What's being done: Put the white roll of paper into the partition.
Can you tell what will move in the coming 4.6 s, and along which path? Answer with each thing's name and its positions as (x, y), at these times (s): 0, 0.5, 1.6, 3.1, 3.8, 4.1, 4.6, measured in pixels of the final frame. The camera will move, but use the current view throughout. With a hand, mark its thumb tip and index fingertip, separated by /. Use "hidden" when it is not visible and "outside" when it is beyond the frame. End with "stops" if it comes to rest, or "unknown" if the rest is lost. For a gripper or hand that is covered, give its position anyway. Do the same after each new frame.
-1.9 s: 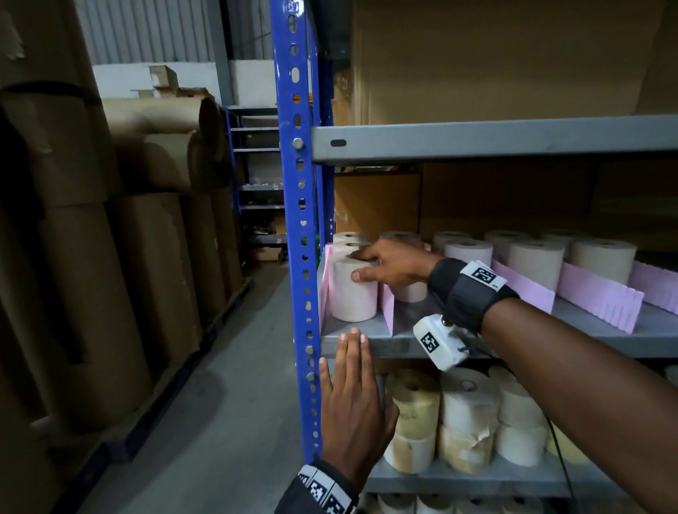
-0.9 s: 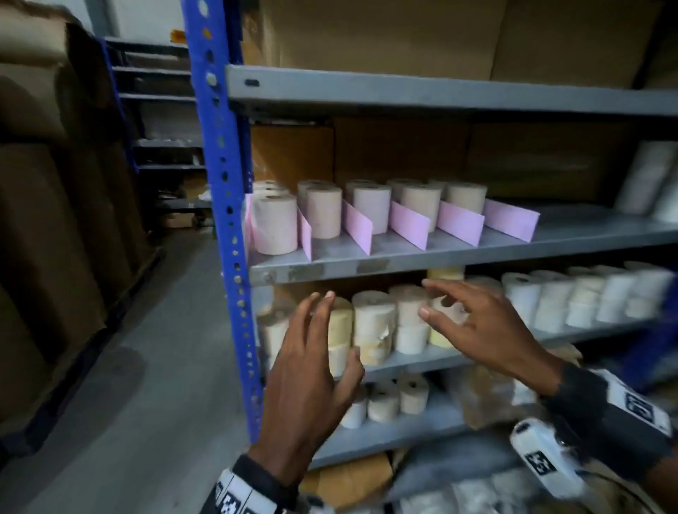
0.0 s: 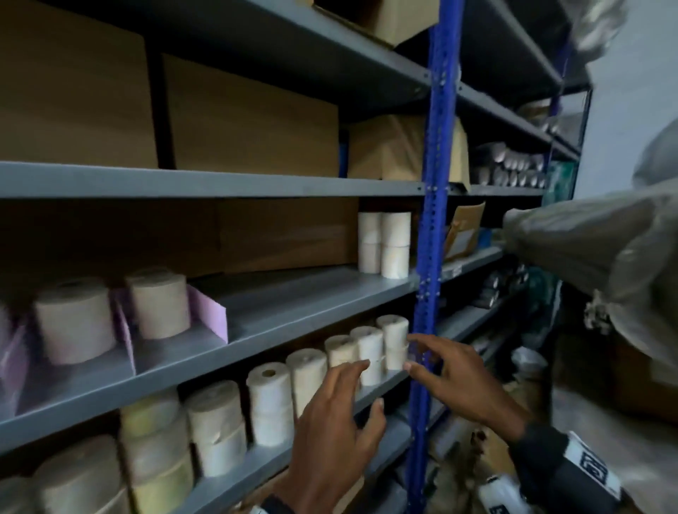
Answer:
white paper roll: (396, 230) (396, 230) (398, 226) (324, 415) hidden hidden outside
left hand: (383, 403)/(374, 362) (394, 283)/(387, 266) (407, 241)/(398, 227) (330, 451)/(271, 396) outside outside outside
right hand: (405, 367)/(405, 337) (413, 274)/(417, 258) (394, 221)/(395, 215) (344, 411)/(301, 384) unknown

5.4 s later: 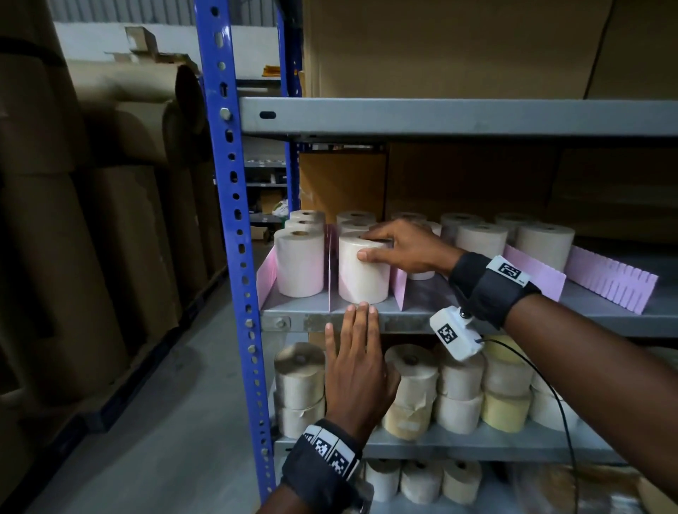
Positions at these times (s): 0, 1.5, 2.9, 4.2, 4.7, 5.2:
left hand: (392, 368)/(371, 314) outside outside outside outside outside
right hand: (360, 255)/(361, 238) outside outside outside outside outside

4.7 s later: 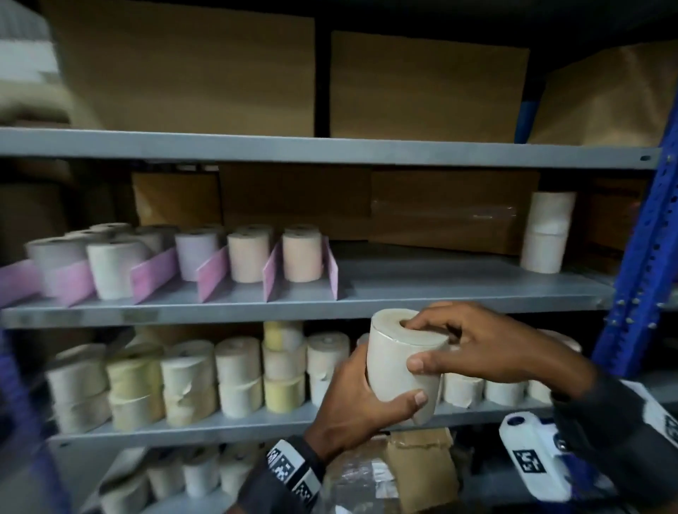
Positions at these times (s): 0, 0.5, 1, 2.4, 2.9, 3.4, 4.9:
white paper roll: (406, 366) (162, 426) (71, 377) (177, 268) stops
left hand: (420, 387)/(394, 334) (185, 464)/(178, 380) (66, 447)/(59, 387) (184, 360)/(167, 318) (171, 357)/(164, 310) (128, 394)/(137, 358) (536, 240)/(526, 235)
right hand: (409, 365)/(395, 331) (136, 437)/(177, 365) (44, 375)/(98, 325) (157, 256)/(175, 243) (158, 257)/(172, 241) (169, 329)/(190, 305) (555, 239)/(569, 223)

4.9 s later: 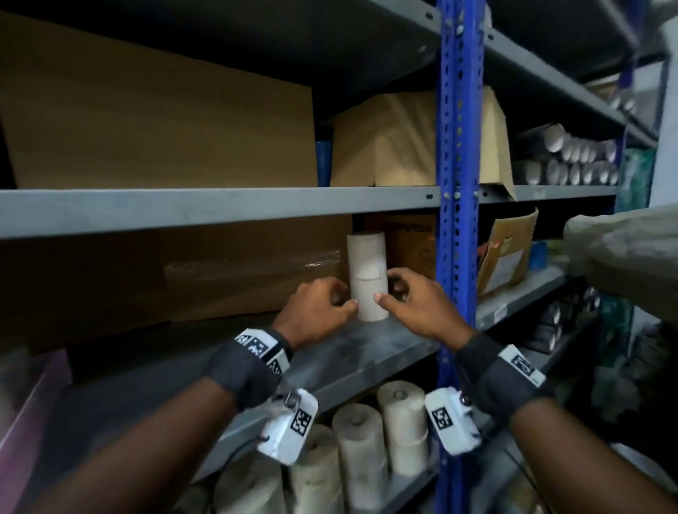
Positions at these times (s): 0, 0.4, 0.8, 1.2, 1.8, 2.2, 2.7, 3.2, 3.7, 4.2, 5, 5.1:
white paper roll: (367, 255) (364, 254) (363, 255) (369, 253) (343, 343) outside hidden hidden outside outside outside outside
left hand: (356, 301)/(346, 294) (353, 271)/(344, 259) (365, 270)/(368, 256) (375, 277)/(380, 249) (373, 394)/(337, 323) outside/(137, 510) unknown
right hand: (375, 295)/(385, 272) (362, 248)/(371, 230) (357, 245)/(358, 228) (365, 248)/(366, 233) (355, 345)/(333, 291) unknown

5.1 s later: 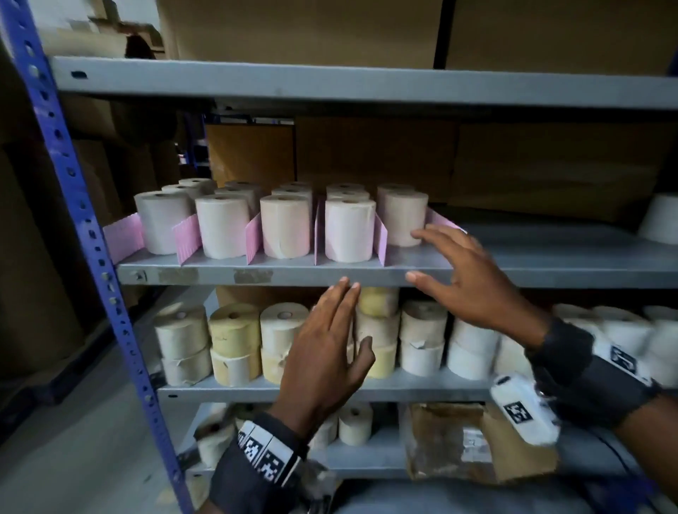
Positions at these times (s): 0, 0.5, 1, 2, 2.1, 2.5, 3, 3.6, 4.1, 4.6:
white paper roll: (661, 219) (661, 219) (661, 219) (671, 221) (670, 221) outside outside outside (491, 303) (429, 249)
left hand: (368, 342)/(357, 285) (587, 367)/(579, 328) outside (667, 225)/(652, 218) (666, 226)/(653, 219) outside outside outside (485, 362)/(465, 303) (466, 368)/(443, 307)
right hand: (412, 276)/(414, 233) (664, 347)/(673, 318) outside (677, 206)/(677, 197) (675, 209)/(674, 198) outside outside outside (503, 281)/(479, 258) (433, 226)/(425, 214)

